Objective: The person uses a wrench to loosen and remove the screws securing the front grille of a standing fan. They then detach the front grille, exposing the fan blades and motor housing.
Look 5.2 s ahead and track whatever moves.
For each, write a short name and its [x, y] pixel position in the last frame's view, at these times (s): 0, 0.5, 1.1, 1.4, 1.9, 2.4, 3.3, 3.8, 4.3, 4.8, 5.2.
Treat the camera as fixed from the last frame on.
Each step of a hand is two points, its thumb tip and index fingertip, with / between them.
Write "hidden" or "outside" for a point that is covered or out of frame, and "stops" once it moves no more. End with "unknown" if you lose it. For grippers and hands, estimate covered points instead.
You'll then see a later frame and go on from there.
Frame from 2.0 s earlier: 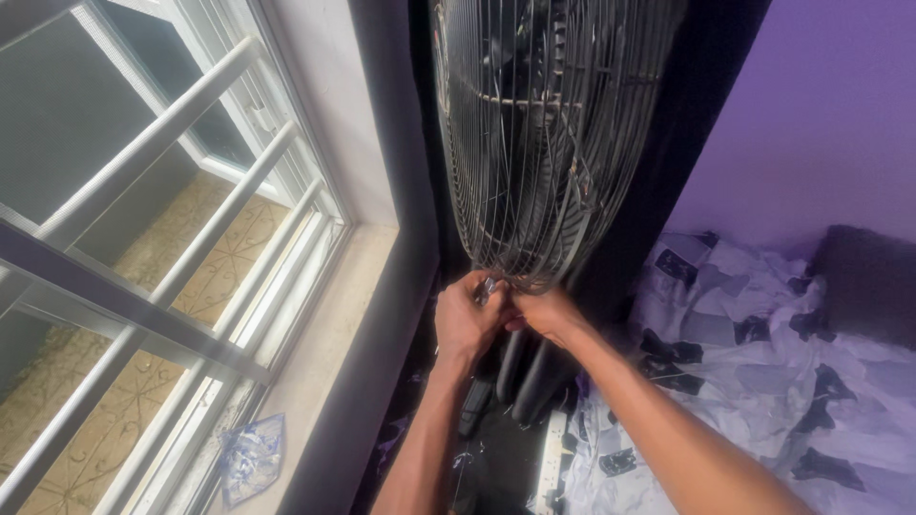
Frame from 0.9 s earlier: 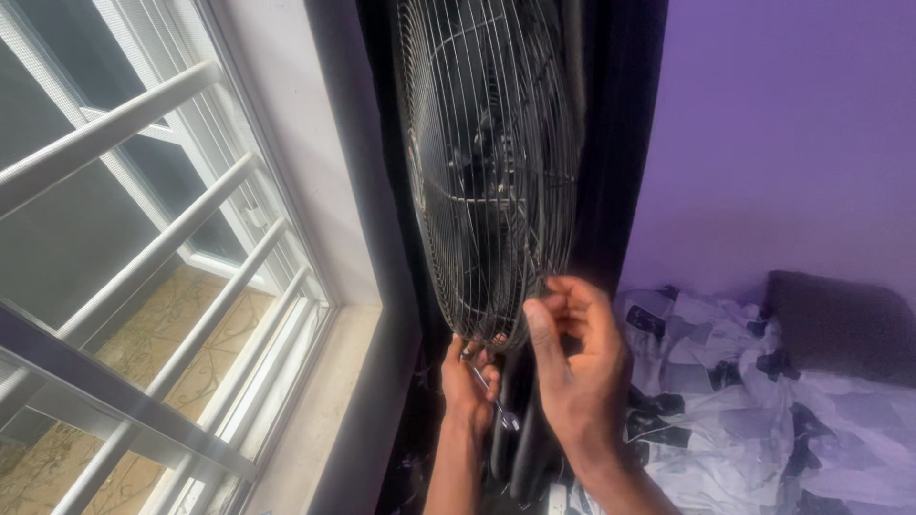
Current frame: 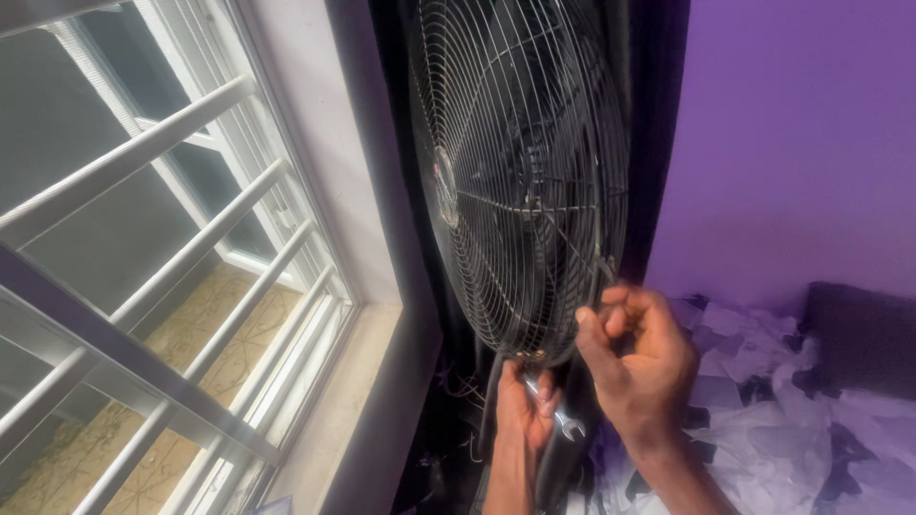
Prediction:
small silver wrench: [552, 408] [613, 445] [550, 437] [421, 327] [396, 156] [381, 188] [343, 310] [414, 356] [526, 450] [537, 427] [548, 395]
round front fan grille with logo: [501, 186] [526, 202] [520, 257] [562, 238] [593, 240] [599, 250] [573, 238] [584, 242] [589, 243] [589, 243] [589, 291]
black standing fan with blades and rear cage: [558, 186] [575, 175] [546, 209] [580, 199] [609, 196] [605, 209] [580, 193] [580, 195] [555, 285] stops
left hand: [520, 349]/[539, 352] [580, 380]/[604, 380] [556, 436]/[565, 424] [429, 297]/[421, 281] [405, 130]/[420, 127] [379, 140]/[410, 154] [325, 267]/[349, 258] [405, 311]/[405, 304] [482, 407]/[513, 408] [522, 384]/[483, 365] [502, 342]/[473, 330]
right hand: [580, 311]/[602, 294] [715, 337]/[731, 321] [795, 375]/[795, 349] [846, 359]/[858, 346] [716, 338]/[906, 332] [740, 320]/[849, 265] [690, 372]/[764, 337] [711, 349]/[752, 332] [568, 444]/[580, 415] [547, 437]/[538, 429] [555, 410]/[542, 398]

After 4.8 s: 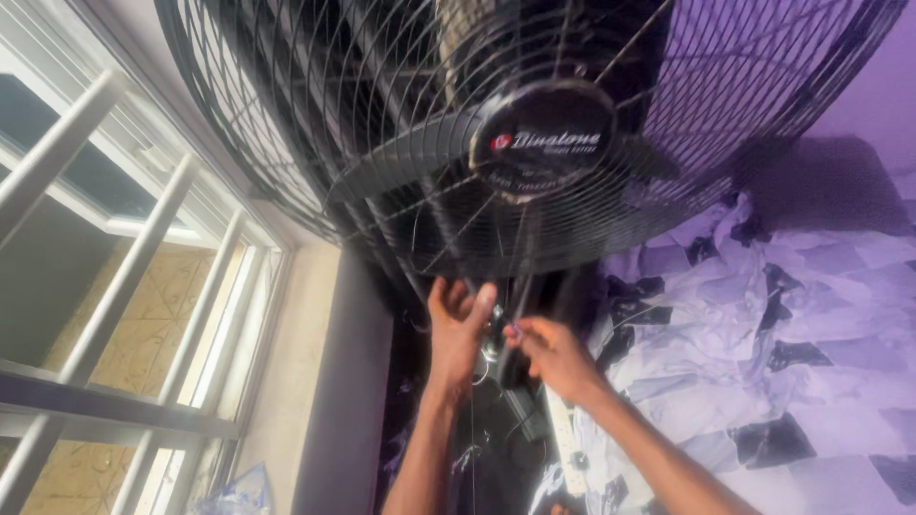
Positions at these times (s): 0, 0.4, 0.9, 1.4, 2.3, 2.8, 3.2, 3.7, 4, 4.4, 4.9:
small silver wrench: [507, 326] [514, 294] [511, 287] [518, 274] [510, 272] [513, 264] [508, 262] [507, 266] stops
round front fan grille with logo: [541, 114] [545, 174] [511, 209] [508, 218] [513, 195] [507, 195] [510, 200] [503, 201] stops
left hand: [486, 289]/[443, 278] [456, 249]/[425, 243] [465, 248]/[456, 236] [470, 254]/[447, 234] [464, 244]/[435, 217] [463, 249]/[429, 228] [466, 246]/[432, 221] [463, 250]/[443, 215] [462, 243]/[450, 237] [459, 245]/[458, 242] [466, 248]/[465, 250]
right hand: [518, 334]/[508, 328] [523, 307]/[508, 298] [504, 295]/[503, 282] [514, 283]/[509, 264] [504, 284]/[507, 254] [504, 266]/[499, 260] [502, 262]/[492, 255] [500, 262]/[493, 254] [502, 267]/[494, 260] [502, 265]/[492, 253] [496, 263]/[486, 260]

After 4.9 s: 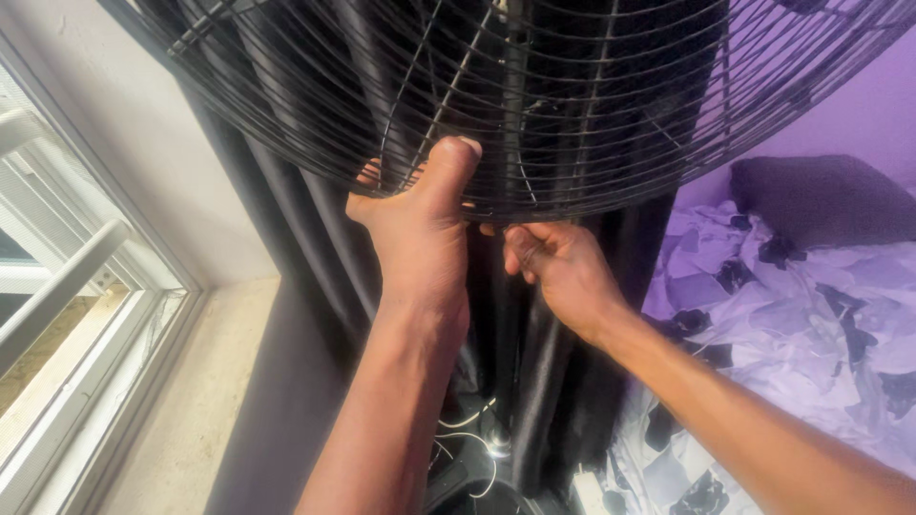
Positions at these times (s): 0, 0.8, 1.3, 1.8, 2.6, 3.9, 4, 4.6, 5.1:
small silver wrench: [525, 246] [543, 295] [530, 250] [525, 246] [534, 292] [521, 245] [531, 245] [515, 251] [536, 336]
round front fan grille with logo: [508, 89] [491, 102] [492, 104] [497, 97] [493, 100] [498, 101] [501, 101] [498, 99] [502, 93]
left hand: [462, 143]/[459, 156] [441, 154]/[435, 164] [434, 129]/[436, 142] [461, 150]/[455, 139] [462, 124]/[448, 115] [484, 120]/[467, 111] [485, 119]/[464, 110] [480, 121]/[458, 116] [485, 126]/[457, 118]
right hand: [507, 230]/[487, 237] [511, 236]/[503, 268] [529, 252]/[503, 251] [527, 243]/[510, 257] [519, 231]/[514, 275] [513, 258]/[508, 234] [532, 249]/[530, 235] [520, 233]/[505, 252] [519, 264]/[521, 289]

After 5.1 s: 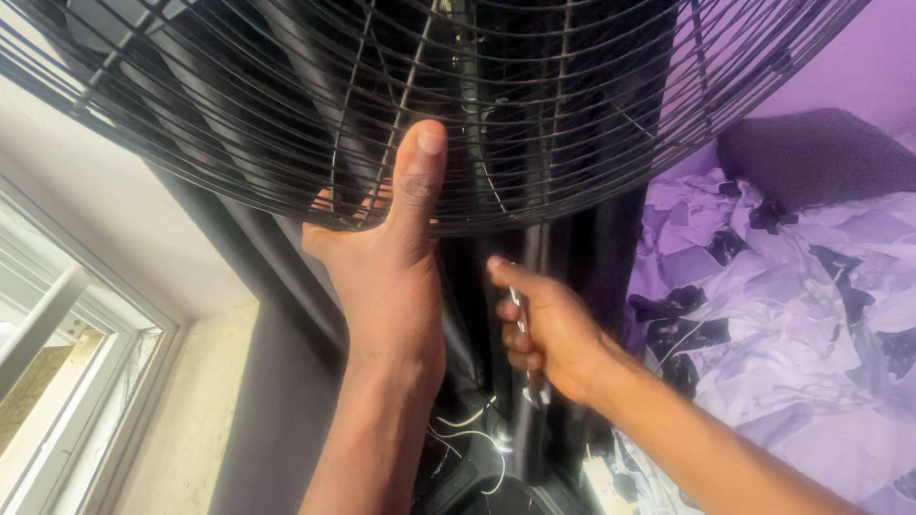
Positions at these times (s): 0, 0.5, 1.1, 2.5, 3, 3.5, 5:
small silver wrench: [525, 338] [475, 314] [476, 290] [493, 281] hidden hidden outside
round front fan grille with logo: [451, 96] [453, 88] [471, 62] [476, 22] [473, 25] outside [338, 65]
left hand: [432, 136]/[407, 126] [435, 129]/[405, 140] [440, 135]/[432, 159] [445, 148]/[435, 182] [458, 174]/[400, 220] [443, 224]/[401, 241] outside
right hand: [501, 264]/[506, 290] [496, 226]/[440, 253] [500, 233]/[425, 246] [445, 252]/[440, 275] [463, 249]/[460, 274] [550, 316]/[533, 314] outside

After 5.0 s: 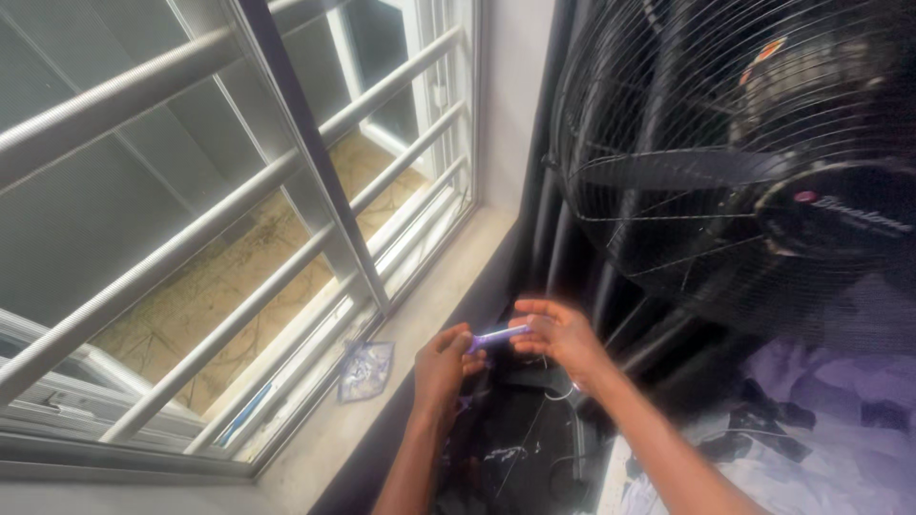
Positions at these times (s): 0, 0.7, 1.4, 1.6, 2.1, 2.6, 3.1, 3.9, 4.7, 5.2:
small silver wrench: [498, 336] [482, 290] [465, 290] [463, 284] [437, 286] stops
round front fan grille with logo: [816, 193] [816, 193] [816, 193] [816, 193] [816, 193] [816, 193] [847, 213] [884, 208] [816, 354] outside
left hand: [467, 334]/[467, 324] [467, 295]/[456, 287] [458, 291]/[449, 284] [459, 300]/[445, 284] [511, 271]/[482, 248] [561, 152]/[525, 144] [663, 156]/[573, 112] [689, 131]/[582, 98] [522, 186]/[540, 209] [504, 334]/[527, 310]
right hand: [530, 315]/[520, 305] [500, 254]/[499, 252] [481, 264]/[482, 260] [495, 264]/[494, 259] [606, 294]/[600, 292] outside outside outside outside outside

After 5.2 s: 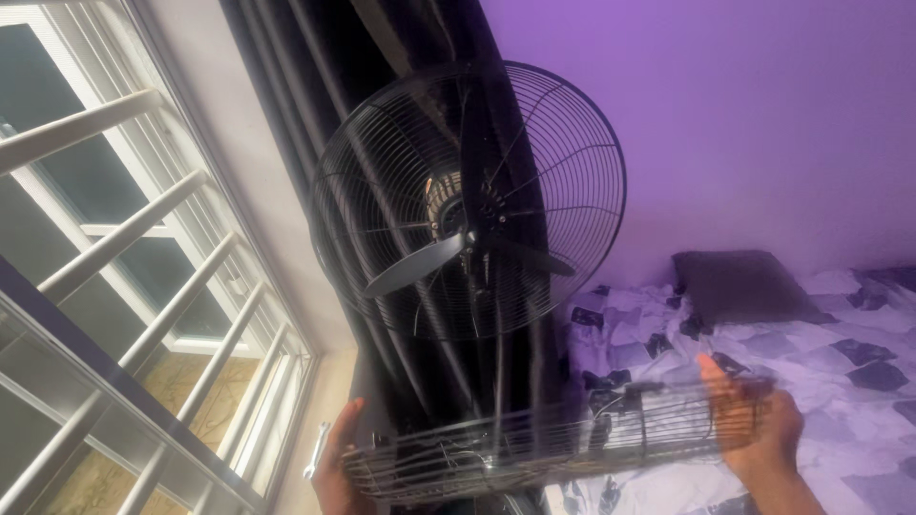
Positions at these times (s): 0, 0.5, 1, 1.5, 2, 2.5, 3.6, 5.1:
round front fan grille with logo: [558, 441] [569, 487] [544, 442] [526, 447] [526, 428] [528, 428] [572, 461] [574, 467]
left hand: [343, 439]/[355, 410] [347, 470]/[342, 438] [366, 486]/[354, 437] [350, 460]/[369, 458] [343, 439]/[366, 441] [324, 453]/[359, 446] [327, 492]/[360, 468] [340, 470]/[371, 471]
right hand: [769, 393]/[732, 372] [795, 411]/[724, 390] [759, 394]/[708, 375] [681, 410]/[657, 380] [669, 389]/[654, 369] [674, 389]/[666, 368] [785, 431]/[746, 467] [793, 387]/[758, 421]

